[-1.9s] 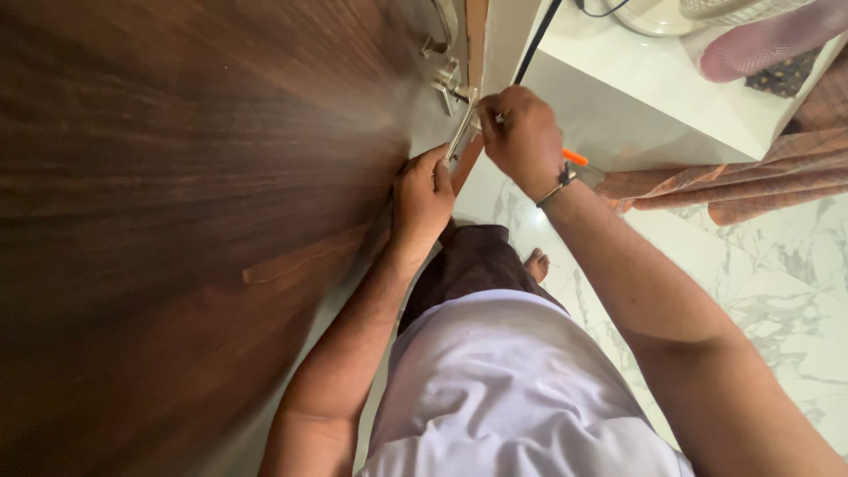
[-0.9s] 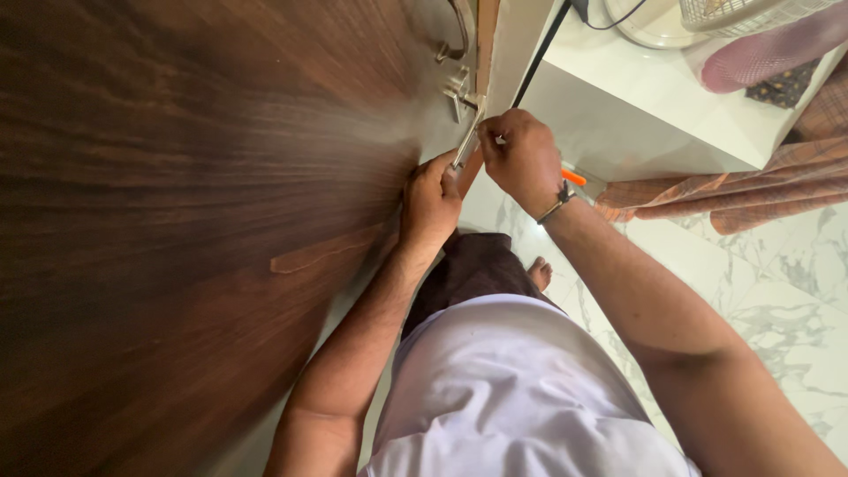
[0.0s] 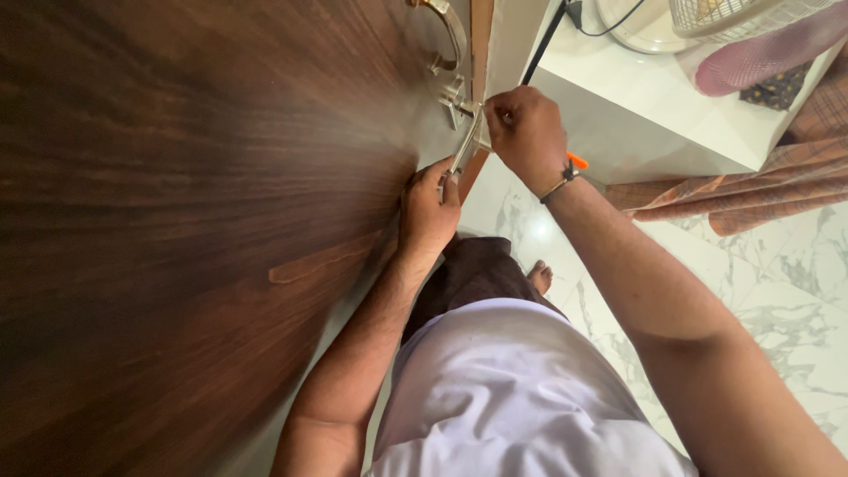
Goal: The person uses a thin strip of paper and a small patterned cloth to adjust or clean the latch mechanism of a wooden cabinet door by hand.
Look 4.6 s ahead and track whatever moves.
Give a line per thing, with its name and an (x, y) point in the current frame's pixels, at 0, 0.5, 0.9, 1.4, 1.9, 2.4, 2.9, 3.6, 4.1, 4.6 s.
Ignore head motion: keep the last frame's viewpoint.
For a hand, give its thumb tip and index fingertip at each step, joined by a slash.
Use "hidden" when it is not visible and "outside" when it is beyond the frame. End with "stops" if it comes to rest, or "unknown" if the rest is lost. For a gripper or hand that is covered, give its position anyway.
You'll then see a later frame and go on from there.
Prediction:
orange utility knife: (568, 156) (568, 149) (555, 184) (553, 195) (516, 230) (493, 233) (435, 293) (458, 218) (453, 209) (457, 191)
small dark patterned cloth: (775, 90) (775, 90) (775, 90) (775, 90) (775, 90) (775, 90) (752, 102) (668, 174) (698, 146) (542, 131)
left hand: (452, 177)/(453, 157) (453, 178)/(454, 156) (447, 186)/(454, 154) (445, 192)/(454, 155) (511, 205)/(518, 205) (496, 234)/(503, 237) (450, 288)/(442, 294) (458, 214)/(454, 203) (459, 207)/(453, 197) (458, 187)/(450, 171)
right hand: (488, 108)/(489, 108) (489, 105)/(487, 103) (478, 145)/(475, 141) (474, 158)/(472, 156) (517, 169)/(510, 169) (745, 136)/(761, 118) (774, 53)/(783, 51) (684, 184)/(705, 153) (719, 146)/(732, 136) (555, 140)/(564, 133)

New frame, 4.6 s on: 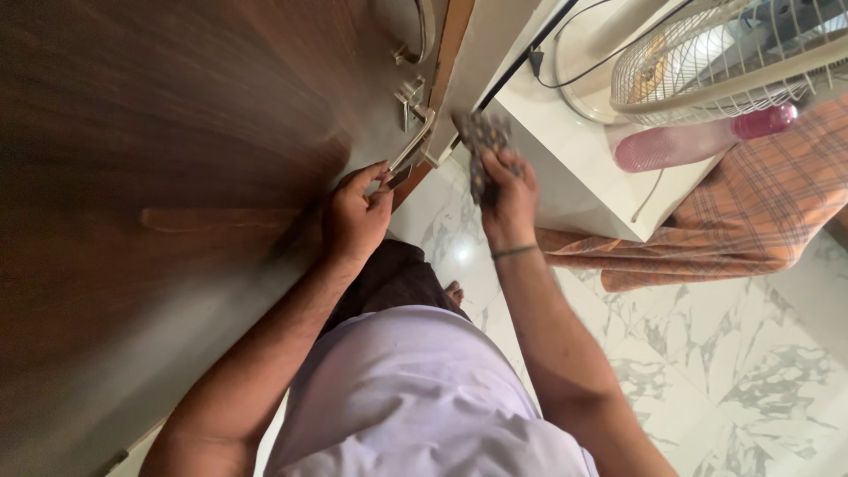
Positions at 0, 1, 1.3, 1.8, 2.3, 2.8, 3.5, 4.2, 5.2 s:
small dark patterned cloth: (482, 148) (448, 110) (452, 109) (456, 120) (403, 189) (451, 113) (412, 174) (437, 105) (420, 140)
left hand: (389, 180)/(384, 162) (386, 186)/(387, 162) (387, 185)/(388, 161) (392, 188)/(389, 164) (378, 189)/(386, 160) (379, 189)/(388, 161) (383, 197)/(390, 162) (384, 198)/(392, 160) (391, 200)/(399, 162)
right hand: (492, 159)/(501, 155) (444, 109)/(466, 106) (442, 113)/(464, 104) (430, 125)/(454, 123) (385, 193)/(401, 183) (437, 117)/(460, 115) (385, 191)/(395, 183) (419, 131)/(427, 125) (446, 139)/(426, 122)

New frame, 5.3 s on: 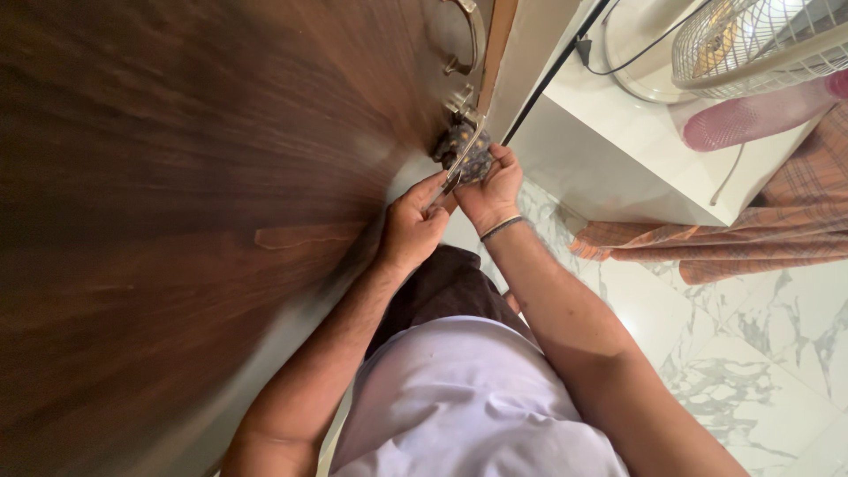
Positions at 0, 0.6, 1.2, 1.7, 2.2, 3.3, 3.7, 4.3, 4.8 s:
orange utility knife: (436, 199) (432, 210) (414, 237) (408, 251) (408, 254) (403, 247) (406, 248) (401, 253) (435, 250)
small dark patterned cloth: (464, 151) (465, 155) (446, 169) (485, 170) (481, 122) (494, 115) (512, 133) (482, 77) (505, 241)
left hand: (441, 209)/(445, 171) (439, 220)/(439, 194) (422, 247)/(422, 224) (415, 261)/(416, 242) (413, 264)/(412, 243) (413, 254)/(416, 233) (412, 257)/(415, 240) (407, 266)/(409, 249) (457, 259)/(453, 236)
right hand: (492, 146)/(470, 132) (491, 148)/(474, 132) (467, 167)/(449, 150) (488, 174)/(502, 161) (468, 131)/(500, 108) (500, 111)/(535, 86) (510, 128)/(546, 106) (494, 99)/(486, 71) (509, 239)/(514, 219)

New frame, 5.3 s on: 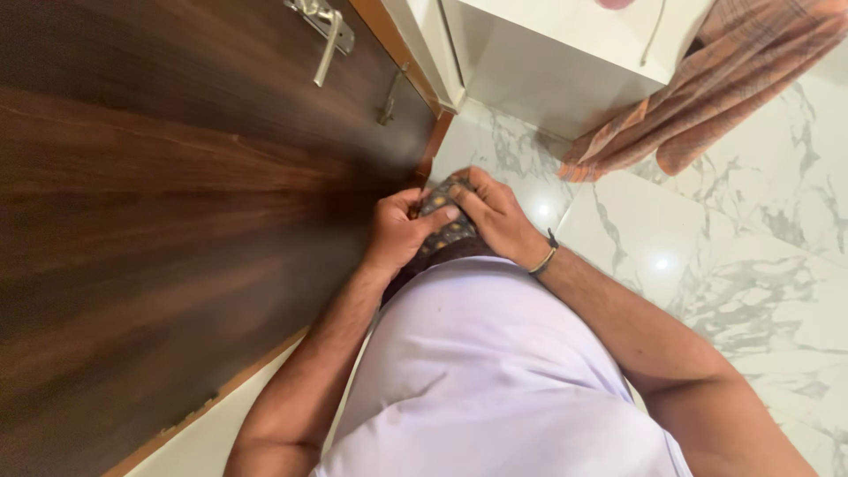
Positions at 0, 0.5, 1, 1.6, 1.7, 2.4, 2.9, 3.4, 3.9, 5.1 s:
orange utility knife: (419, 201) (437, 202) (420, 153) (385, 139) (386, 141) (334, 74) stops
small dark patterned cloth: (447, 215) (445, 223) (392, 234) (370, 234) (371, 231) (373, 224) stops
left hand: (454, 213)/(449, 209) (447, 211)/(431, 207) (386, 237)/(380, 231) (361, 242)/(355, 231) (363, 239)/(357, 228) (364, 231)/(359, 221) stops
right hand: (452, 191)/(449, 192) (444, 196)/(441, 183) (407, 109)/(397, 119) (337, 70)/(344, 75) stops

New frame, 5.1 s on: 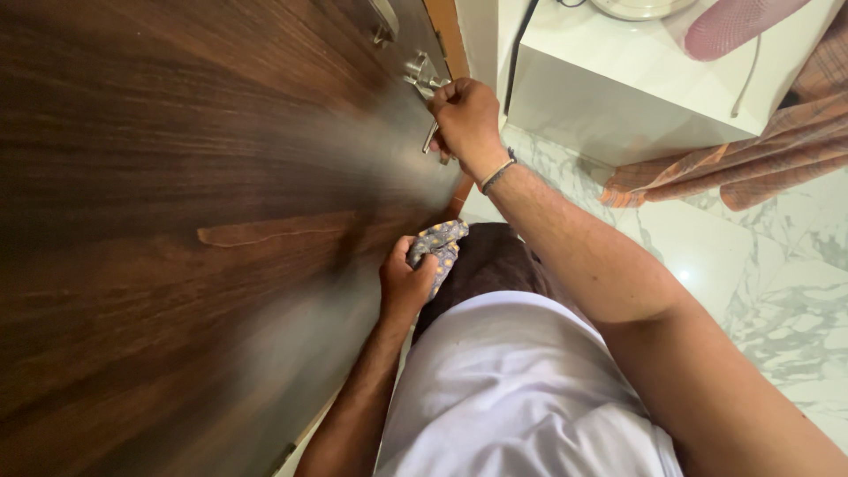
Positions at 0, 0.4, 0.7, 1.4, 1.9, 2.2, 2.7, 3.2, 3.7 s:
orange utility knife: (428, 99) (428, 101) (474, 165) (590, 286) (599, 283) (602, 279) (596, 273) (587, 275) (594, 277)
small dark patterned cloth: (437, 246) (436, 247) (440, 240) (419, 115) (407, 62) (380, 60) (380, 86) (398, 76) (396, 76)
left hand: (430, 254)/(423, 240) (429, 255)/(423, 241) (435, 246)/(430, 234) (406, 101)/(412, 104) (395, 66)/(408, 46) (365, 71)/(369, 61) (356, 71)/(375, 63) (401, 77)/(395, 69) (393, 87)/(387, 84)
right hand: (431, 99)/(434, 109) (434, 101)/(436, 108) (441, 67)/(440, 79) (583, 247)/(581, 252) (598, 250)/(594, 251) (600, 249)/(598, 249) (596, 250)/(592, 252) (588, 250)/(585, 253) (594, 258)/(591, 261)

